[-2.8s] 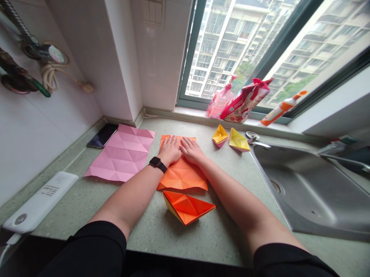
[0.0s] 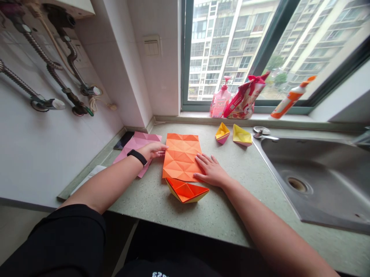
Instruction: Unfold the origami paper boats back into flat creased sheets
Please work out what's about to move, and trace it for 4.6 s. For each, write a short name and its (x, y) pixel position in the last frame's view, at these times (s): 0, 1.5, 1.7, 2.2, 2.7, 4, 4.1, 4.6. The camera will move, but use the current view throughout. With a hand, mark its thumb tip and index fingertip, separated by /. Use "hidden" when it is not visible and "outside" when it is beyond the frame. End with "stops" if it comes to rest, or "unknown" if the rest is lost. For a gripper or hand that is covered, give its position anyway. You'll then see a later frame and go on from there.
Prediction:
orange paper boat: (186, 190) (186, 190) (186, 190) (186, 190) (186, 190) (193, 192) (195, 191) (190, 177)
yellow and orange paper boat: (187, 199) (187, 199) (187, 199) (187, 199) (187, 199) (187, 199) (187, 199) (198, 178)
right hand: (193, 174)/(194, 158) (198, 170)/(198, 156) (198, 170)/(198, 156) (199, 169)/(198, 156) (198, 169)/(198, 157) (198, 168)/(196, 161) (199, 168)/(196, 162) (204, 167)/(202, 165)

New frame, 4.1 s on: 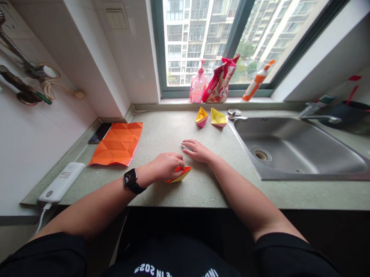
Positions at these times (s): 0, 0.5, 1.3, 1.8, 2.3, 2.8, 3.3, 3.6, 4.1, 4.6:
orange paper boat: (179, 172) (173, 159) (176, 159) (178, 157) (177, 155) (165, 143) (143, 127) (153, 130) (175, 143) (181, 143)
yellow and orange paper boat: (180, 178) (180, 159) (182, 159) (182, 159) (179, 159) (171, 153) (166, 154) (175, 146) (190, 133) (188, 130)
left hand: (183, 170)/(178, 174) (177, 153)/(178, 156) (179, 154)/(180, 158) (176, 155)/(177, 154) (180, 153)/(179, 158) (167, 137)/(167, 142) (140, 127)/(143, 127) (157, 136)/(162, 136) (173, 152)/(177, 155) (176, 153)/(179, 148)
right hand: (182, 151)/(179, 146) (184, 147)/(183, 147) (183, 147)/(185, 147) (184, 149)/(181, 147) (183, 150)/(182, 149) (185, 153)/(186, 153) (181, 164)/(179, 162) (192, 151)/(193, 154) (200, 139)/(197, 139) (188, 148)/(185, 149)

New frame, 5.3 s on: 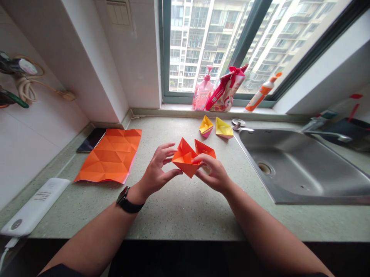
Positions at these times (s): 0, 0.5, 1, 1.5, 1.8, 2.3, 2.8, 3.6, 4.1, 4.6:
orange paper boat: (187, 158) (194, 170) (192, 161) (189, 163) (187, 162) (187, 164) (186, 162) (192, 164) (195, 159) (193, 156)
left hand: (183, 172)/(179, 155) (184, 170)/(182, 160) (181, 162)/(174, 147) (185, 169)/(175, 150) (181, 163)/(175, 151) (184, 170)/(177, 149) (184, 172)/(178, 150) (183, 170)/(184, 153) (190, 181)/(191, 168) (186, 174)/(194, 166)
right hand: (193, 170)/(192, 165) (185, 189)/(186, 159) (185, 181)/(187, 155) (182, 186)/(184, 159) (184, 187)/(189, 153) (184, 186)/(183, 165) (187, 186)/(188, 171) (200, 171)/(189, 161) (191, 168)/(196, 159) (186, 175)/(188, 167)

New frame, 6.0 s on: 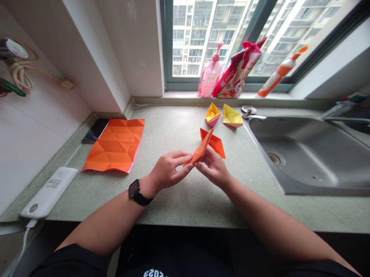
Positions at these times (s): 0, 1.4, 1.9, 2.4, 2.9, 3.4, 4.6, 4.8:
orange paper boat: (201, 148) (199, 158) (186, 154) (180, 151) (180, 151) (180, 153) (189, 147) (189, 149)
left hand: (193, 166)/(198, 158) (184, 163)/(192, 151) (190, 156)/(190, 153) (192, 157)/(189, 158) (189, 156)/(187, 157) (187, 154)/(186, 160) (172, 141)/(190, 142) (174, 142)/(190, 143)
right hand: (193, 164)/(195, 158) (191, 161)/(190, 150) (185, 163)/(190, 145) (188, 158)/(188, 157) (191, 158)/(191, 157) (190, 158)/(192, 158) (192, 159)/(190, 152) (190, 162)/(189, 151)

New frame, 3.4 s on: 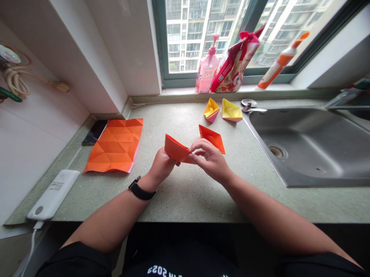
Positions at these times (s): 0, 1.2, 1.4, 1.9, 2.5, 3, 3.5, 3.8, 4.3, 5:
orange paper boat: (178, 151) (187, 144) (187, 146) (188, 147) (190, 149) (187, 148) (189, 146) (186, 149) (187, 151) (189, 152)
left hand: (186, 152)/(185, 157) (170, 140)/(188, 140) (171, 140)/(188, 140) (176, 145)/(185, 139) (178, 145)/(191, 141) (172, 142)/(189, 140) (175, 140)/(184, 139) (174, 142)/(180, 141) (173, 139)/(182, 142) (178, 143)/(185, 148)
right hand: (188, 155)/(190, 155) (190, 156)/(188, 149) (189, 159)/(188, 148) (194, 151)/(191, 145) (192, 155)/(186, 150) (193, 155)/(195, 154) (193, 153)/(194, 151) (191, 154)/(191, 148) (185, 162)/(185, 144) (187, 161)/(184, 144)

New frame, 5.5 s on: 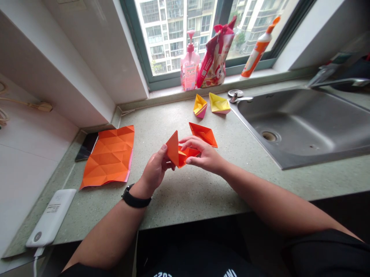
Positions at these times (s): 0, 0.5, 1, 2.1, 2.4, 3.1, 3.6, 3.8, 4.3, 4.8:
orange paper boat: (180, 152) (183, 157) (180, 155) (188, 169) (186, 165) (177, 153) (172, 147) (173, 149) (166, 146) (166, 140)
left hand: (166, 143)/(177, 152) (169, 147)/(182, 154) (172, 149)/(178, 148) (179, 157)/(185, 157) (178, 157)/(185, 155) (176, 155)/(175, 146) (170, 151)/(166, 140) (171, 152)/(167, 140) (164, 149)/(157, 137) (157, 141)/(156, 136)
right hand: (182, 164)/(182, 153) (184, 153)/(180, 144) (186, 149)/(185, 146) (180, 151)/(182, 153) (183, 149)/(187, 153) (194, 135)/(195, 139) (181, 160)/(183, 161) (181, 164)/(184, 164) (182, 151)/(187, 153) (194, 133)/(196, 138)

